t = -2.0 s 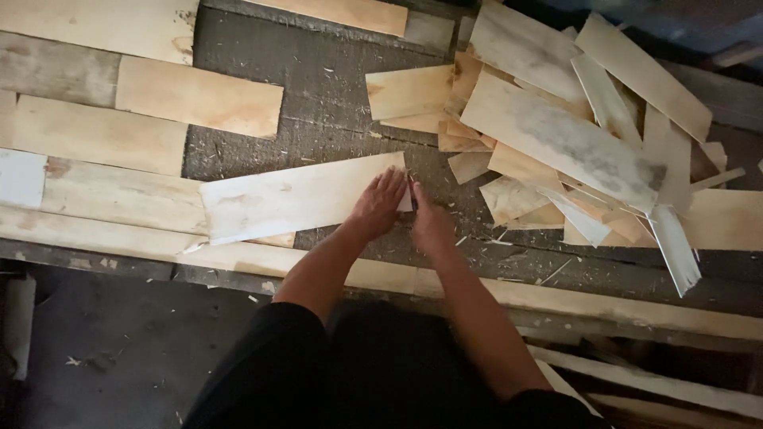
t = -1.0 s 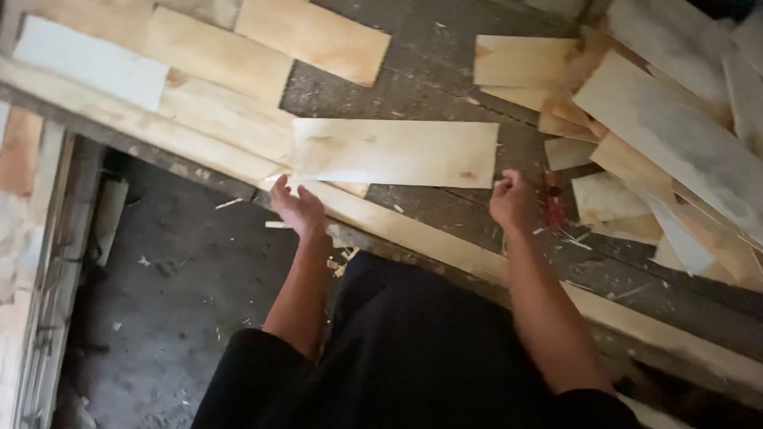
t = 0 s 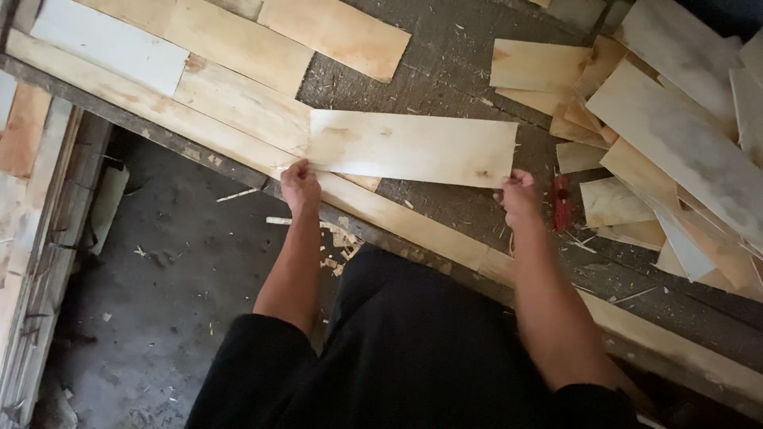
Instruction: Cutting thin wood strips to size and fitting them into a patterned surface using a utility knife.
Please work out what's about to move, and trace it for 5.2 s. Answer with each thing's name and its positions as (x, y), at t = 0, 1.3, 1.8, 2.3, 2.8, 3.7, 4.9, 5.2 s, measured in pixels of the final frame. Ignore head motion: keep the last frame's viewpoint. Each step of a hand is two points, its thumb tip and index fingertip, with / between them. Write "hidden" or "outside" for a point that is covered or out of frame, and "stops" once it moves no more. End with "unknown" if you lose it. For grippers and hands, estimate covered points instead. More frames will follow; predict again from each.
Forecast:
pale wood veneer strip with dark markings: (412, 148) (456, 83) (520, 45) (397, 149) (390, 133) (397, 135) stops
red utility knife: (560, 203) (560, 203) (560, 203) (561, 191) (565, 195) (520, 196) (509, 189) (512, 190)
left hand: (309, 172)/(306, 161) (408, 113)/(412, 112) (431, 81)/(447, 56) (408, 176)/(455, 168) (412, 170)/(447, 152) (465, 205)/(487, 179) stops
right hand: (504, 177)/(509, 171) (503, 211)/(508, 200) (526, 197)/(519, 193) (545, 205)/(562, 196) (546, 214)/(556, 207) (493, 225)/(511, 187) (488, 227)/(500, 186) (487, 229)/(499, 192)

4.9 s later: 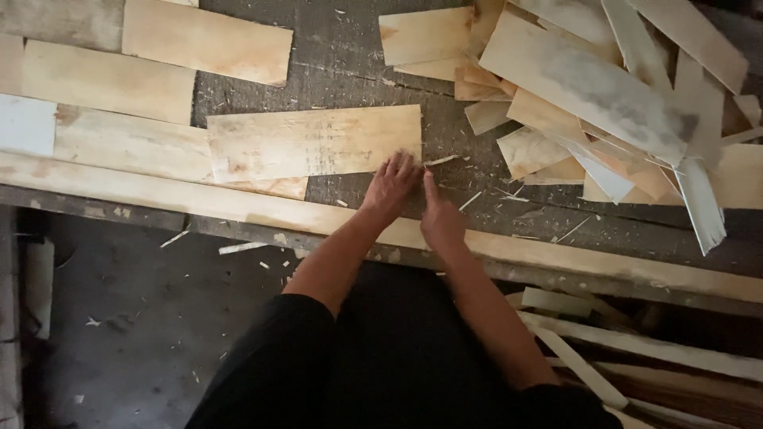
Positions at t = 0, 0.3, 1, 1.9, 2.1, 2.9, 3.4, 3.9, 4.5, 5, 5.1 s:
pale wood veneer strip with dark markings: (315, 143) (316, 140) (316, 143) (325, 144) (330, 147) (428, 196) stops
red utility knife: (427, 176) (430, 174) (451, 175) (416, 135) (426, 142) (537, 223) (528, 220) (533, 221) stops
left hand: (403, 193)/(418, 162) (402, 194)/(417, 161) (334, 168)/(331, 155) (219, 181)/(204, 167) (223, 180)/(208, 168) (313, 185)/(312, 178) (316, 188)/(317, 184) stops
right hand: (430, 211)/(431, 169) (430, 214)/(431, 176) (447, 184)/(460, 182) (432, 144)/(432, 140) (438, 146)/(440, 142) (529, 215)/(540, 207) (519, 217)/(527, 215) (517, 217)/(526, 220) (519, 213)/(525, 214) stops

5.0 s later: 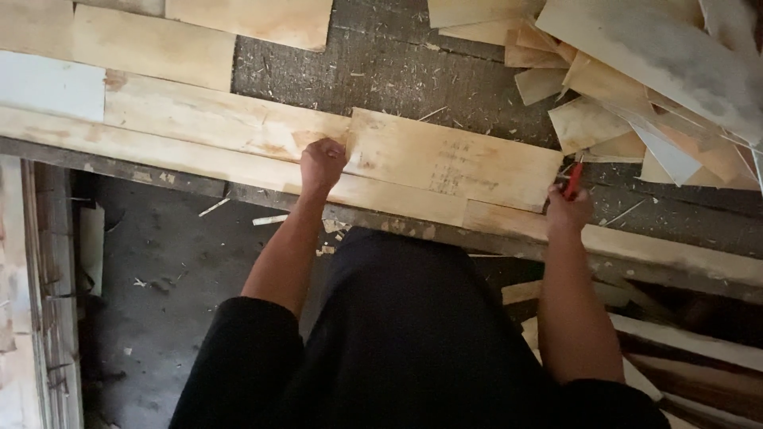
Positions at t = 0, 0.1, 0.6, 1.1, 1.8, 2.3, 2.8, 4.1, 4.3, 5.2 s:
pale wood veneer strip with dark markings: (452, 161) (452, 160) (451, 162) (452, 160) (451, 161) (449, 159) (447, 153) (373, 109) (348, 105) (332, 94)
red utility knife: (573, 180) (574, 180) (573, 179) (573, 179) (575, 180) (571, 176) (575, 175) (493, 178) (473, 143) (459, 111)
left hand: (339, 149)/(338, 150) (343, 153)/(342, 151) (340, 151)/(341, 151) (342, 153)/(341, 151) (343, 156)/(342, 153) (342, 151)/(342, 149) (337, 147)/(337, 142) (365, 136)/(356, 131) (344, 137)/(338, 133) (329, 127)/(335, 133)
right hand: (551, 186)/(561, 187) (551, 186)/(561, 184) (551, 185)/(561, 187) (552, 185)/(559, 186) (552, 186)/(562, 185) (549, 184)/(558, 185) (553, 180)/(563, 178) (468, 191)/(468, 187) (446, 159)/(450, 160) (437, 129)/(445, 124)

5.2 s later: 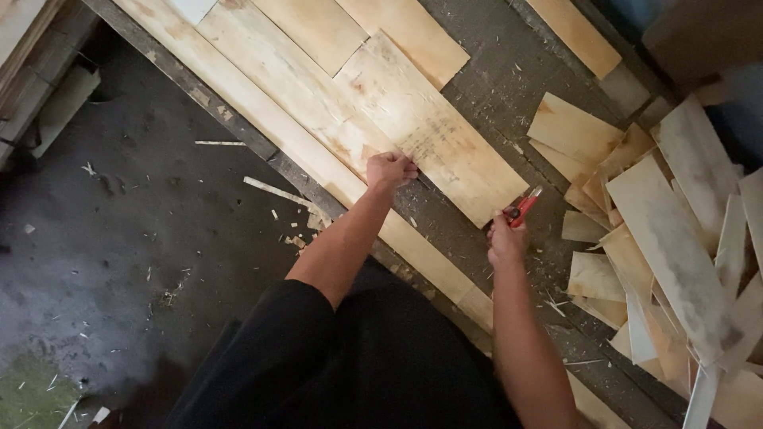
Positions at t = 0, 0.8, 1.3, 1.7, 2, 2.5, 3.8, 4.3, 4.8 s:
pale wood veneer strip with dark markings: (429, 130) (431, 131) (432, 131) (431, 128) (433, 128) (435, 129) (509, 256) stops
red utility knife: (521, 209) (521, 209) (524, 208) (523, 207) (525, 205) (528, 203) (576, 314) (567, 312) (573, 314)
left hand: (409, 155)/(411, 162) (408, 157)/(410, 164) (410, 155)/(411, 161) (408, 152)/(411, 157) (410, 153)/(411, 158) (406, 154)/(407, 160) (418, 185)/(419, 179) stops
right hand: (495, 211)/(502, 211) (497, 210)/(504, 208) (498, 210)/(505, 209) (498, 207)/(504, 206) (499, 206)/(506, 205) (502, 205)/(509, 204) (556, 309)/(566, 305) (547, 310)/(552, 314) (552, 306)/(557, 306)

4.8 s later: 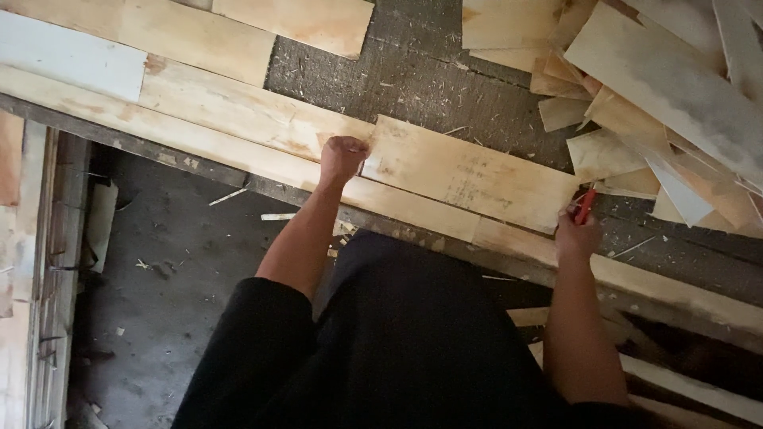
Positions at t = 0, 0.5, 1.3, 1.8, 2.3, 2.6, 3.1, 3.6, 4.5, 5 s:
pale wood veneer strip with dark markings: (469, 174) (471, 174) (566, 95) (525, 92) stops
red utility knife: (585, 206) (585, 205) (627, 208) (569, 210) (349, 162) (349, 156) (349, 153) (352, 151) (345, 160) (342, 175)
left hand: (368, 152)/(364, 148) (369, 151)/(365, 148) (344, 142)/(352, 136) (339, 158)/(347, 134) (336, 169)/(345, 142) (334, 167)/(343, 140) (333, 166)/(344, 138) (335, 163)/(344, 135) stops
right hand: (561, 208)/(567, 206) (563, 208)/(569, 206) (589, 205)/(599, 198) (551, 201)/(571, 200) (340, 176)/(361, 152) (344, 168)/(360, 143) (347, 166)/(359, 139) (351, 168)/(361, 138) (339, 183)/(351, 151) (333, 198)/(350, 166)

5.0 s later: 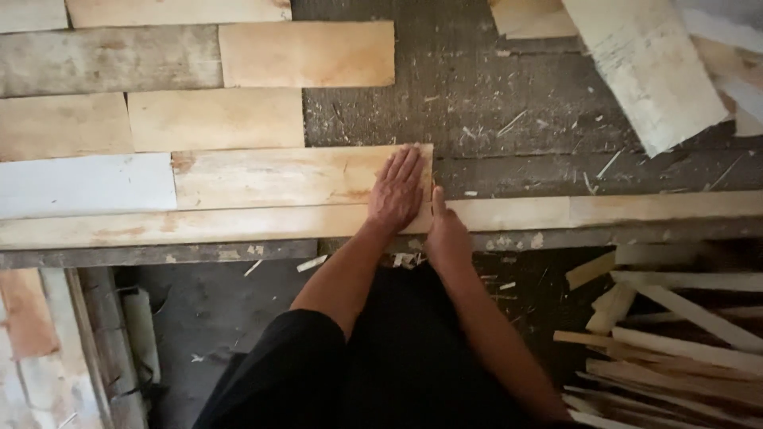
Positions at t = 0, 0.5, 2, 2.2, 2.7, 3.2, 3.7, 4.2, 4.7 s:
pale wood veneer strip with dark markings: (640, 58) (640, 58) (640, 58) (640, 58) (640, 58) (640, 58) (640, 58) (640, 58) (666, 46)
red utility knife: (435, 197) (437, 177) (433, 202) (439, 187) (434, 175) (473, 166) (452, 145) (758, 168) (700, 142)
right hand: (433, 222)/(440, 185) (436, 199)/(447, 166) (437, 225)/(439, 187) (439, 215)/(441, 176) (434, 198)/(441, 162) (469, 181)/(479, 171) (464, 156)/(469, 150) (698, 149)/(710, 147) (676, 132)/(675, 139)

